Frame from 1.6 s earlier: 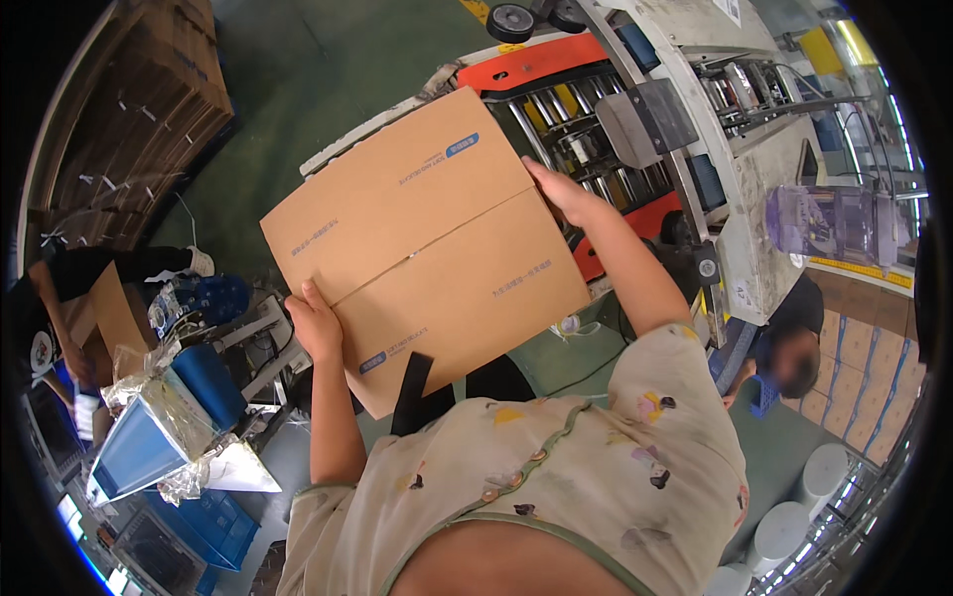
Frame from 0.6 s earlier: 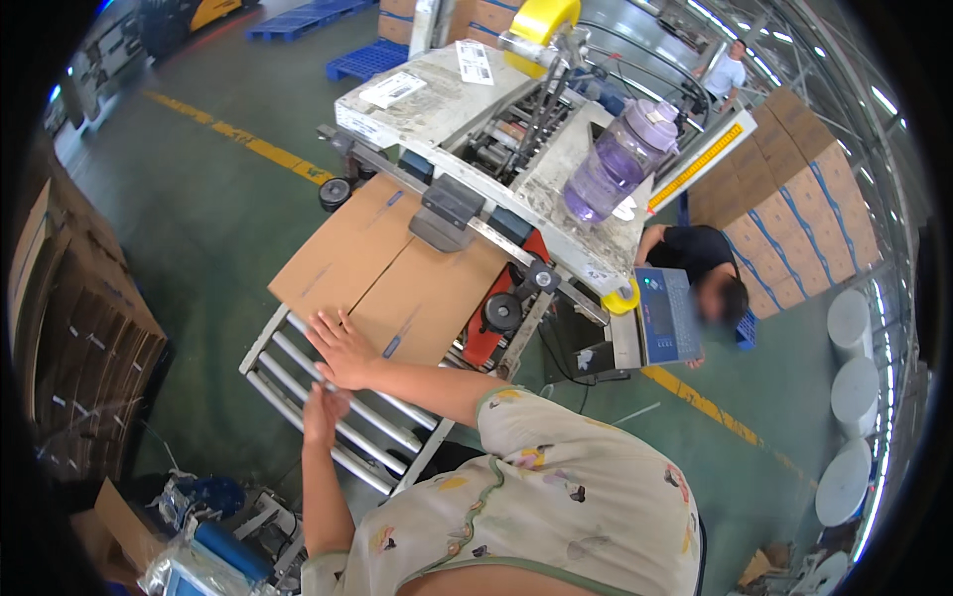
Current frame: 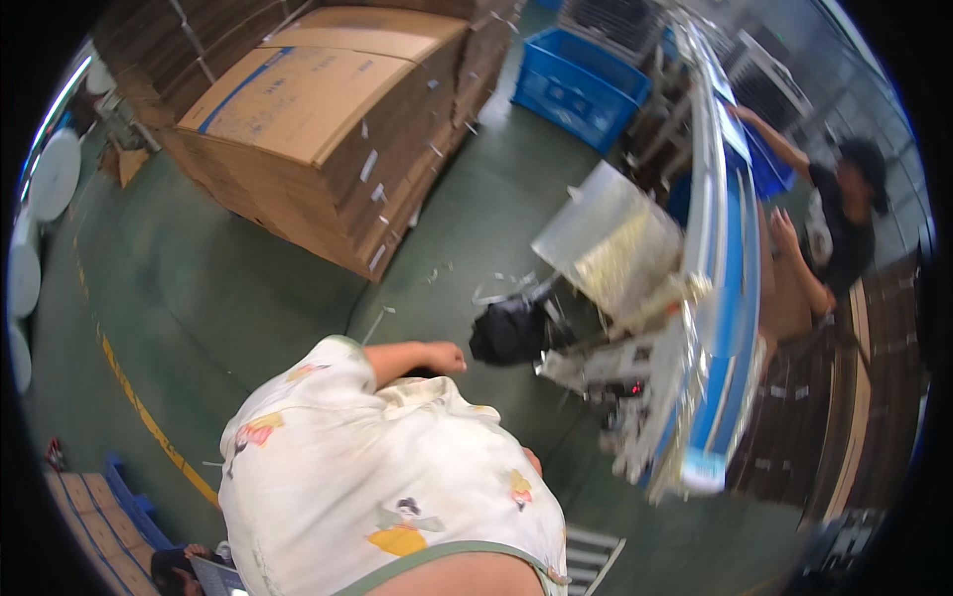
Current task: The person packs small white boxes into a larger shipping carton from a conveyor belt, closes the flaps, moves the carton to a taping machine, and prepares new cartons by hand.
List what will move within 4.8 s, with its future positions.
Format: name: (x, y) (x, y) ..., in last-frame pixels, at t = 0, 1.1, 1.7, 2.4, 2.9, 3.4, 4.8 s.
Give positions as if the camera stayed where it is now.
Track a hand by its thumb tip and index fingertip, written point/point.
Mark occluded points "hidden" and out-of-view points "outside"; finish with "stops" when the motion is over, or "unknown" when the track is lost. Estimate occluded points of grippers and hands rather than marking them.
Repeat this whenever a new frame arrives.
foldable brown carton with blue print: (320, 77) (320, 77) (441, 3) (656, 30) (675, 181) (657, 163) (650, 239)
left hand: (470, 371)/(463, 367) (450, 4)/(449, 8) outside outside (658, 35)/(661, 32) (689, 76)/(704, 88) (668, 96)/(679, 109)
right hand: (511, 452)/(515, 448) (519, 3)/outside outside (736, 35)/(746, 41) (650, 128)/(664, 136) (667, 83)/(686, 85) (667, 138)/(667, 148)

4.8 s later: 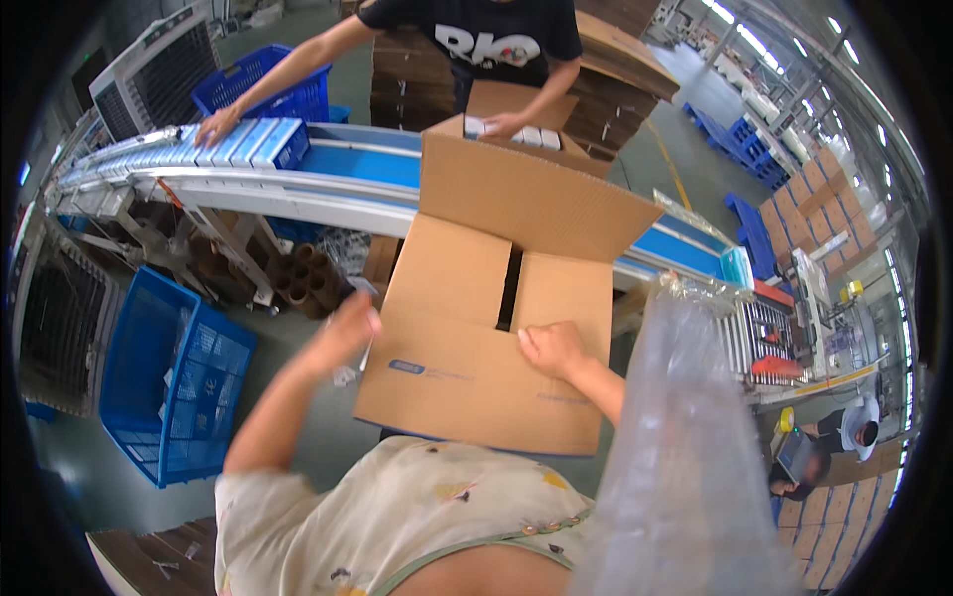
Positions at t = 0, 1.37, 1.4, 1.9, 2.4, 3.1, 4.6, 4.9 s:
foldable brown carton with blue print: (499, 305) (482, 407) (467, 405) (492, 400) (521, 359) (509, 355) (469, 349) (464, 338)
left hand: (377, 315)/(378, 286) (378, 494)/(384, 430) (388, 507)/(397, 443) (494, 549)/(544, 488) (425, 429)/(460, 405) (389, 345)/(370, 322) (399, 438)/(405, 415) (397, 422)/(398, 418)
right hand: (519, 332)/(532, 331) (578, 436)/(551, 431) (577, 441)/(553, 432) (580, 431)/(559, 422) (605, 346)/(598, 351) (604, 353)/(601, 362) (492, 447)/(495, 422) (492, 433)/(501, 430)

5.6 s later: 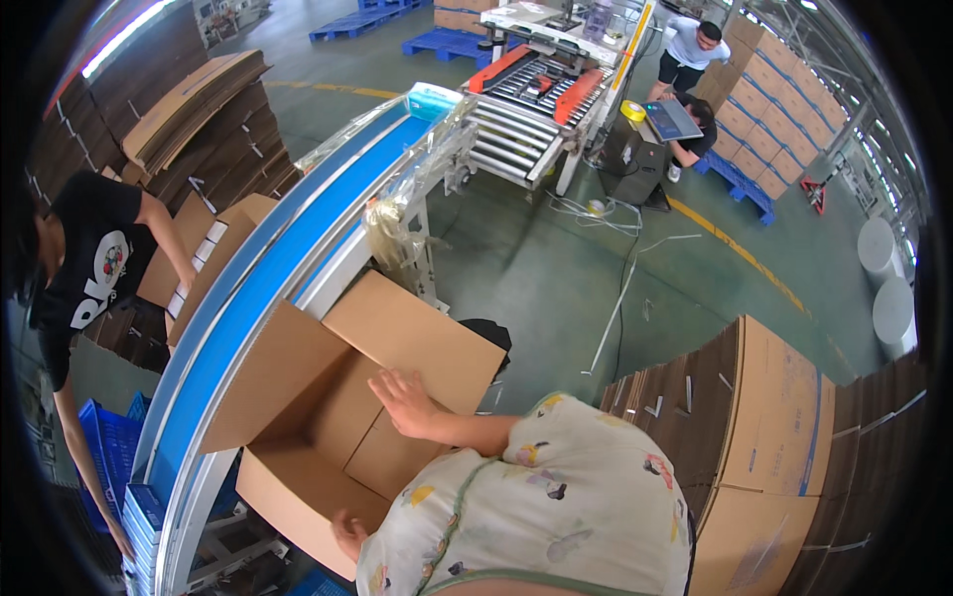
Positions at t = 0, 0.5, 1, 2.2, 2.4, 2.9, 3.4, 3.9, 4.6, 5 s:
foldable brown carton with blue print: (357, 417) (350, 426) (356, 428) (362, 419) (360, 417) (362, 419) (361, 421) (354, 429) (366, 430) (366, 443)
row of five blue and white packs: hidden hidden hidden (131, 583) (131, 583) (131, 583) (131, 583) (131, 583) (136, 541) (132, 479)
left hand: (359, 522)/(346, 516) (344, 521)/(310, 518) (346, 518)/(315, 514) (352, 514)/(323, 512) (352, 514)/(322, 513) (351, 513)/(320, 513) (350, 511)/(324, 512) (330, 518)/(324, 514) (141, 533)/(143, 542) (157, 466)/(152, 469)
right hand: (397, 413)/(377, 381) (412, 397)/(397, 369) (412, 391)/(396, 366) (425, 383)/(407, 353) (424, 385)/(407, 355) (424, 385)/(407, 355) (424, 384)/(408, 354) (424, 383)/(405, 354) (463, 387)/(456, 362) (234, 347)/(218, 315)

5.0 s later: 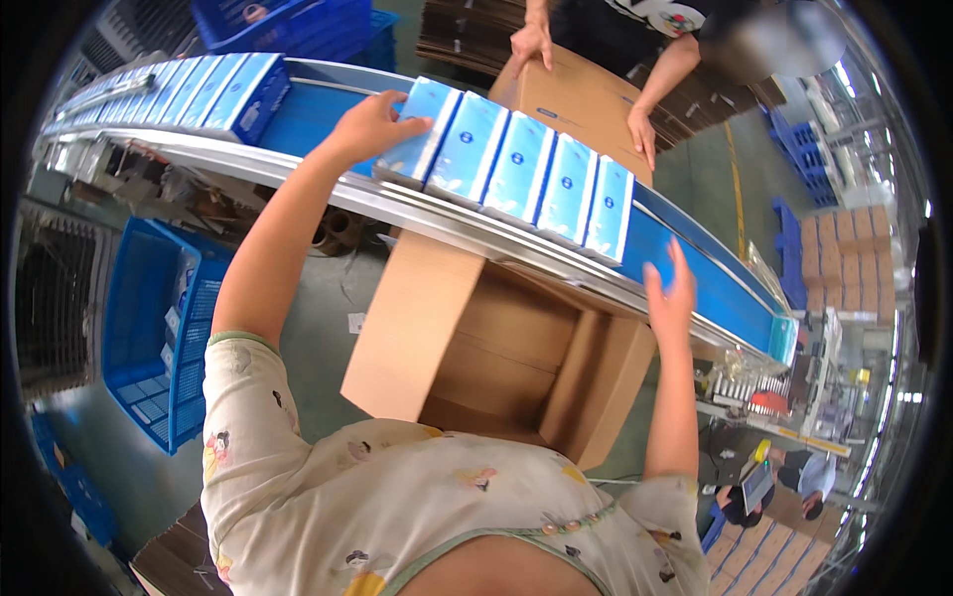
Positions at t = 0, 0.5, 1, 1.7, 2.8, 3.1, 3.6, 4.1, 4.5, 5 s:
row of five blue and white packs: (518, 167) (605, 212) (583, 411) (493, 414) stops
row of five blue and white packs: (205, 89) (205, 89) (205, 89) (205, 89) (205, 89) (362, 115) (602, 212) (647, 371) (506, 398) (499, 382)
left hand: (433, 126)/(401, 99) (534, 171)/(481, 122) (526, 397)/(482, 332) (510, 338)/(500, 324) (352, 105)/(327, 91) (316, 81)/(288, 71) (547, 191)/(499, 137) (569, 343)/(533, 241) (480, 380)/(440, 351) (500, 348)/(487, 347)
right hand: (650, 275)/(675, 246) (641, 233)/(650, 206) (621, 431)/(645, 395) (549, 367)/(544, 361) (569, 386)/(570, 371) (593, 375)/(592, 358) (655, 249)/(668, 233) (693, 388)/(734, 357) (547, 401)/(574, 388) (513, 357)/(507, 360)

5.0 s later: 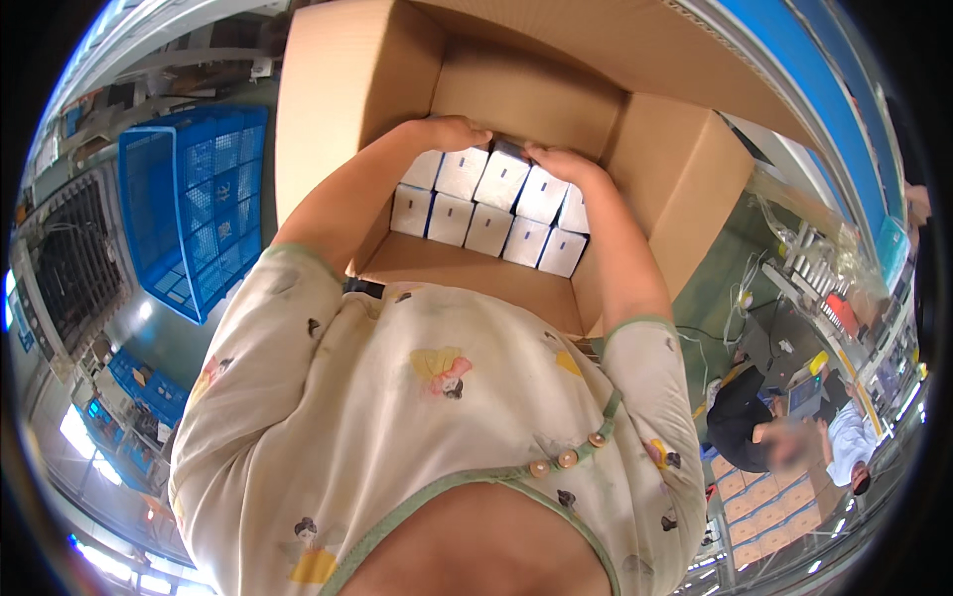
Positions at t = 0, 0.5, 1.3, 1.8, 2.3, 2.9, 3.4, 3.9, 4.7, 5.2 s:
row of five blue and white packs: hidden hidden hidden outside hidden (519, 132) stops
left hand: (492, 130)/(483, 132) (144, 12)/outside unknown
right hand: (527, 145)/(525, 149) (660, 210)/(642, 224) (655, 223)/(630, 241) outside unknown

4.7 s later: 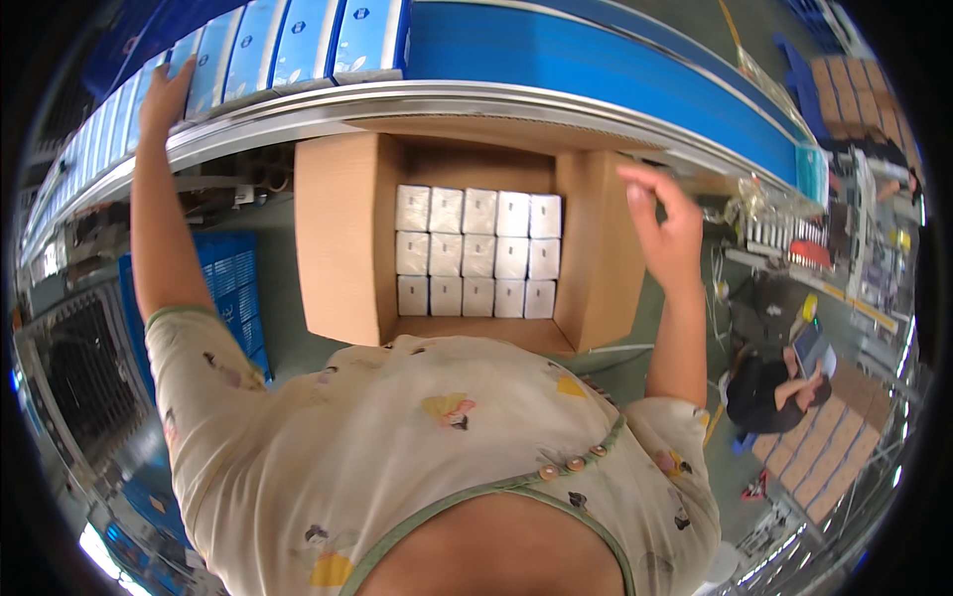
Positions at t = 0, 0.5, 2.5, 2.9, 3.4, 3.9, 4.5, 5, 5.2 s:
row of five blue and white packs: (256, 48) (514, 48) (487, 168) stops
row of five blue and white packs: hidden (162, 93) (162, 93) (222, 55) (441, 9) (485, 303) (481, 310) (469, 305) (469, 305)
row of five blue and white packs: hidden hidden hidden hidden (128, 121) (128, 121) (128, 121) (199, 73) (241, 56)
left hand: (193, 58)/(165, 68) (431, 9)/outside (150, 87)/(137, 92) (206, 53)/(182, 56) (363, 17)/(318, 2) (412, 299)/(368, 240) (387, 213)/(395, 202) (147, 99)/(137, 98) (184, 72)/(177, 67)
right hand: (637, 188)/(627, 171) (614, 41)/(619, 27) (536, 238)/(530, 225) (566, 181)/(554, 161) (557, 27)/(575, 21) (565, 313)/(581, 286) (514, 286)/(520, 285) (517, 289)/(514, 274) (535, 180)/(527, 149)

